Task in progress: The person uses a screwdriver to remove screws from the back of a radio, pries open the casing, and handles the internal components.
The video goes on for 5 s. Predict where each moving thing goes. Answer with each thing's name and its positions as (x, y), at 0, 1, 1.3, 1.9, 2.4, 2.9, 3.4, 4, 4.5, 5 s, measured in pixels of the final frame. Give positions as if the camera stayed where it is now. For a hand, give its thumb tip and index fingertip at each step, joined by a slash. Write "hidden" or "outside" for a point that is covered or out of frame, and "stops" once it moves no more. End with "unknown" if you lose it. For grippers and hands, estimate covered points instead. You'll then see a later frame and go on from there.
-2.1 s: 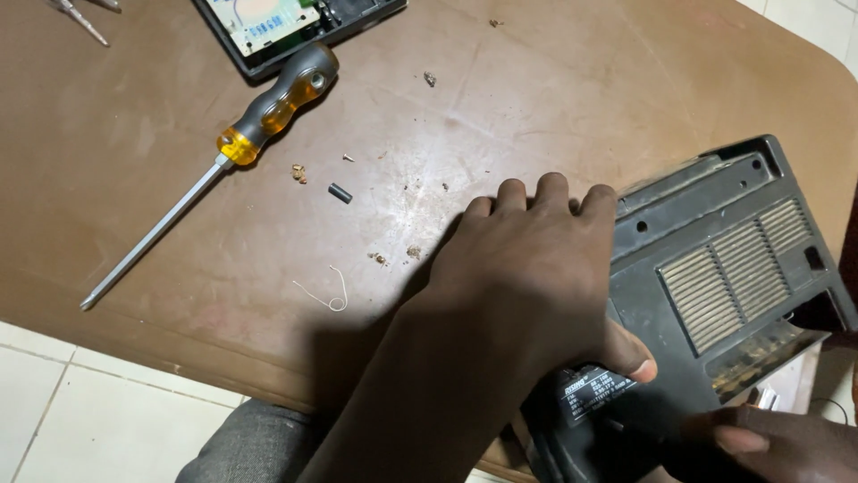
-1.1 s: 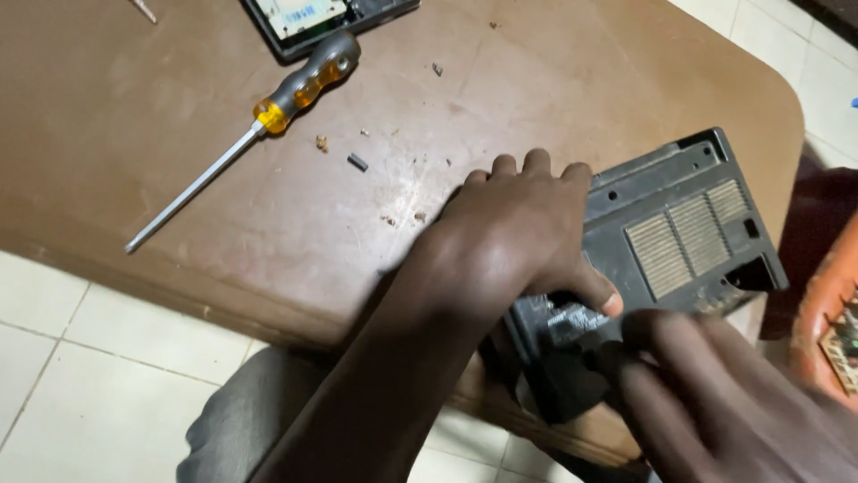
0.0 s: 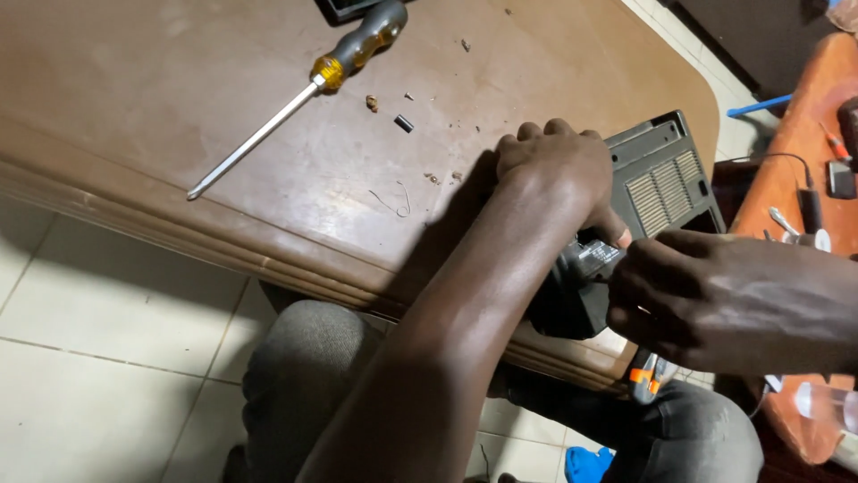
black portable radio: (610, 225) (618, 227) (625, 225) (625, 219) (626, 223) (630, 219) (623, 221) (631, 218) (615, 182) (667, 160)
small black-handled screwdriver: hidden (635, 270) (637, 271) (643, 272) (648, 273) (639, 252) (633, 250) (624, 247) (673, 198) (709, 206)
left hand: (635, 245)/(580, 155) (595, 212)/(588, 165) (648, 241)/(590, 161) (645, 235)/(587, 159) (633, 229)/(589, 164) (630, 221)/(590, 164) (631, 216)/(586, 161) (618, 208)/(590, 173) (625, 174)/(581, 122) (601, 248)/(589, 108)
right hand: (667, 319)/(623, 299) (643, 304)/(640, 274) (671, 298)/(644, 271) (685, 302)/(664, 292) (698, 311)/(636, 276) (637, 277)/(649, 260) (657, 298)/(625, 264) (637, 259)/(631, 229) (638, 193)/(679, 180) (689, 200)/(744, 199)

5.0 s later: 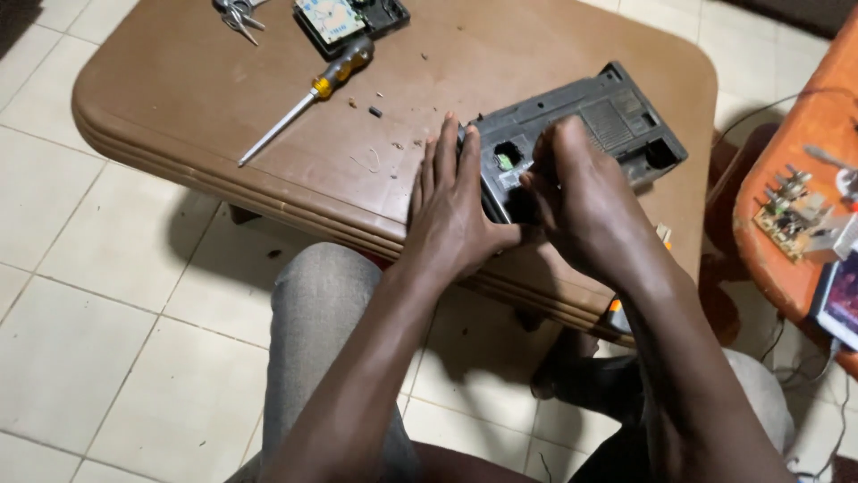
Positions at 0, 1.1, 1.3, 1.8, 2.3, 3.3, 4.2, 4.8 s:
black portable radio: (570, 150) (553, 172) (553, 172) (553, 172) (553, 172) (553, 172) (575, 202) (580, 206)
small black-handled screwdriver: (539, 174) (652, 147) (663, 151) (666, 136) (676, 121) (695, 128) (632, 90) (611, 97)
small silver screw: (378, 94) (378, 94) (407, 92) (490, 88) (597, 82) (633, 93) hidden hidden
left hand: (517, 231)/(469, 123) (365, 85)/(366, 74) (363, 92)/(369, 105) (440, 50)/(454, 38) (582, 89)/(581, 71) (604, 99)/(606, 93) (572, 135)/(582, 125) (558, 139)/(571, 133)
right hand: (527, 173)/(559, 163) (639, 121)/(677, 120) (652, 126)/(682, 124) (656, 132)/(679, 132) (662, 124)/(676, 109) (685, 130)/(719, 122) (615, 108)/(643, 48) (593, 118)/(621, 62)

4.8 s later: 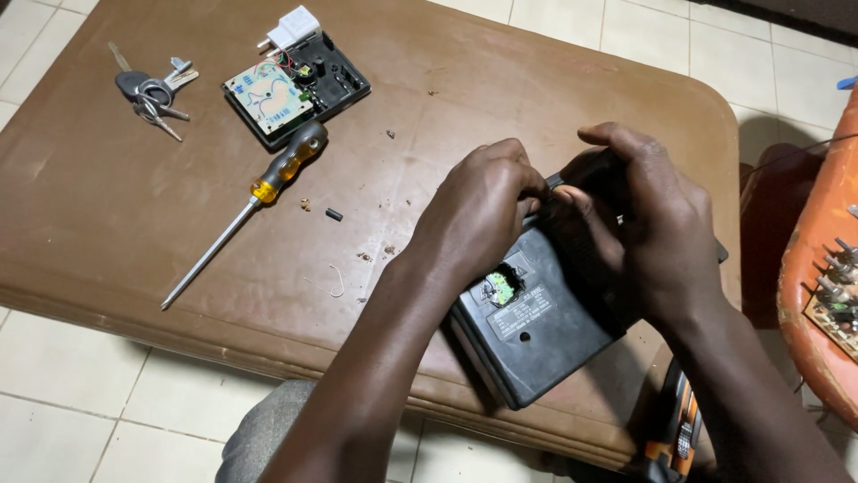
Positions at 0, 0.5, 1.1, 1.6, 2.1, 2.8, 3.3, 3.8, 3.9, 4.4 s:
black portable radio: (563, 266) (566, 270) (579, 280) (607, 292) (596, 300) (541, 310) (542, 251) (547, 271) (544, 273) (550, 281)
small black-handled screwdriver: (585, 169) (581, 180) (588, 197) (600, 214) (591, 248) (525, 282) (545, 284) (574, 314) (598, 327) (679, 331)
small silver screw: hidden hidden hidden hidden hidden hidden hidden hidden (522, 319) (584, 329)
left hand: (532, 203)/(547, 195) (531, 202)/(492, 231) (526, 218)/(513, 237) (550, 254)/(535, 260) (618, 183)/(598, 116) (500, 175)/(496, 174) (415, 207)/(401, 197) (439, 237)/(440, 193) (490, 198)/(479, 161) (502, 176)/(492, 173)
right hand: (567, 191)/(593, 132) (574, 200)/(584, 151) (564, 203)/(605, 174) (579, 222)/(610, 193) (600, 284)/(575, 238) (508, 300)/(517, 262) (536, 298)/(552, 244) (572, 322)/(590, 274) (609, 327)/(636, 281) (726, 328)/(748, 301)

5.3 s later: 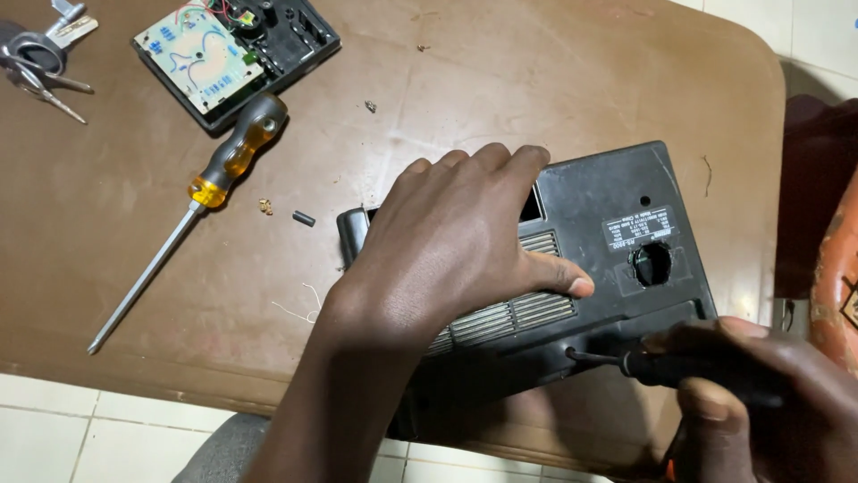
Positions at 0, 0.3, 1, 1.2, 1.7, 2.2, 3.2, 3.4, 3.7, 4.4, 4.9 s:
black portable radio: (534, 288) (535, 286) (540, 287) (543, 287) (540, 288) (540, 283) (554, 284) (551, 284) (550, 284) (549, 269) (535, 250)
small black-handled screwdriver: (684, 369) (652, 362) (697, 367) (668, 369) (677, 364) (680, 360) (673, 374) (663, 362) (656, 363) (636, 358) (627, 328)
left hand: (592, 294)/(533, 183) (593, 288)/(536, 175) (579, 285)/(552, 166) (581, 285)/(549, 166) (576, 286)/(544, 168) (578, 280)/(544, 166) (591, 287)/(560, 173) (589, 284)/(558, 175) (588, 285)/(555, 177) (589, 271)/(554, 172) (578, 248)/(545, 144)
right hand: (703, 375)/(736, 335) (663, 367)/(663, 328) (725, 364)/(749, 319) (674, 377)/(668, 346) (723, 375)/(740, 331) (702, 360)/(695, 332) (745, 411)/(686, 361) (690, 389)/(678, 335) (677, 390)/(646, 338) (631, 404)/(595, 330) (593, 323)/(614, 271)

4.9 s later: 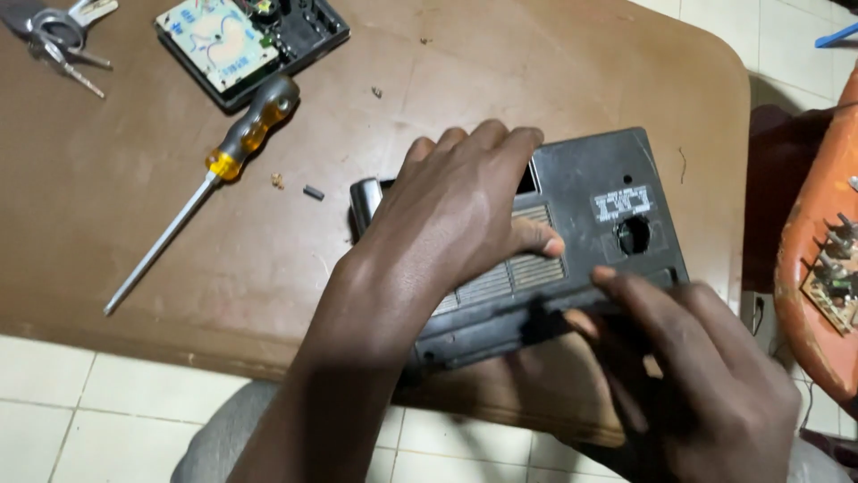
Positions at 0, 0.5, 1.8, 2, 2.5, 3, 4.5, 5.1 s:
black portable radio: (523, 252) (507, 214) (514, 200) (510, 204) (521, 193) (509, 206) (518, 199) (529, 203)
small black-handled screwdriver: (610, 325) (600, 260) (609, 231) (607, 246) (624, 228) (568, 219) (578, 214) (581, 225)
left hand: (564, 250)/(533, 151) (541, 220)/(550, 185) (530, 253)/(557, 231) (541, 261)/(550, 249) (552, 254)/(563, 240) (529, 242)/(559, 213) (515, 190)/(577, 158) (532, 188)/(587, 162)
right hand: (579, 321)/(598, 270) (559, 258)/(593, 215) (587, 209)/(654, 253) (601, 240)/(611, 210) (616, 225)/(644, 231) (620, 233)/(605, 236) (597, 250)/(601, 230) (594, 215)/(628, 217)

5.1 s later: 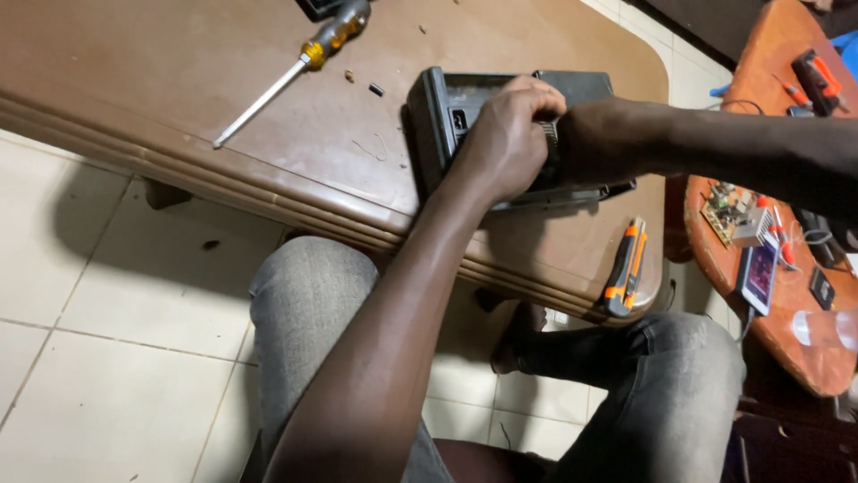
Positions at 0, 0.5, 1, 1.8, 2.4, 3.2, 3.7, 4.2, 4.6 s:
black portable radio: (520, 141) (523, 143) (522, 145) (525, 148) (542, 153) (512, 165) (514, 159) (491, 151) (487, 142)
small black-handled screwdriver: (557, 161) (560, 167) (602, 177) (641, 203) (674, 204) (632, 207) (614, 105) (691, 172) (650, 189)
small silver screw: hidden hidden hidden (652, 160) (696, 163) (643, 167) (617, 78) hidden hidden
small silver screw: hidden hidden hidden hidden hidden (613, 118) (589, 119) (648, 161) (636, 149)
left hand: (524, 127)/(565, 110) (545, 91)/(567, 89) (576, 73)/(565, 103) (535, 222)/(555, 99) (554, 227)/(578, 95) (532, 235)/(546, 113) (552, 178)/(532, 97) (590, 204)/(592, 146) (581, 195)/(597, 143)
right hand: (563, 164)/(588, 164) (573, 182)/(582, 195) (607, 179)/(631, 190) (588, 212)/(622, 198) (639, 210)/(671, 206) (600, 225)/(628, 213) (580, 121)/(593, 116) (638, 165)/(676, 188) (615, 175)/(640, 196)

